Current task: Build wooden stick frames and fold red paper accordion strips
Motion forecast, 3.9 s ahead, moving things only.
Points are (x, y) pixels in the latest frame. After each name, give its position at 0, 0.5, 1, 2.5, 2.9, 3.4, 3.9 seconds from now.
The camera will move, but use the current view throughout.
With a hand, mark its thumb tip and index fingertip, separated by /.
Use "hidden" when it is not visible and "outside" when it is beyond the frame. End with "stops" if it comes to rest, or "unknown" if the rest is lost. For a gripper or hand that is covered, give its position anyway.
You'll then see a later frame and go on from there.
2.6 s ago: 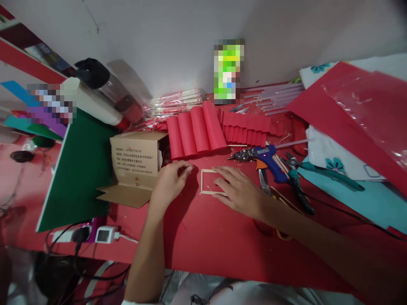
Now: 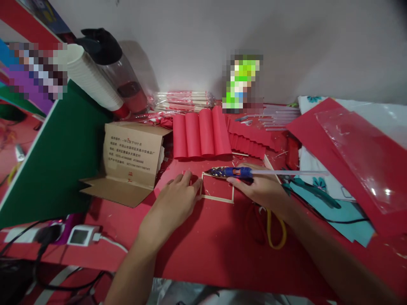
blue hot glue gun: (238, 173) (236, 175) (236, 175) (235, 189) (233, 191) (238, 182) (262, 164)
left hand: (197, 194)/(199, 187) (196, 193)/(199, 186) (188, 191)/(197, 188) (181, 187)/(190, 184) (181, 185)/(190, 183) (179, 177)/(191, 170) (185, 172)/(190, 171)
right hand: (229, 176)/(233, 179) (227, 178)/(235, 181) (227, 178)/(237, 182) (227, 193)/(239, 198) (226, 194)/(237, 199) (242, 191)/(236, 185) (275, 178)/(278, 181)

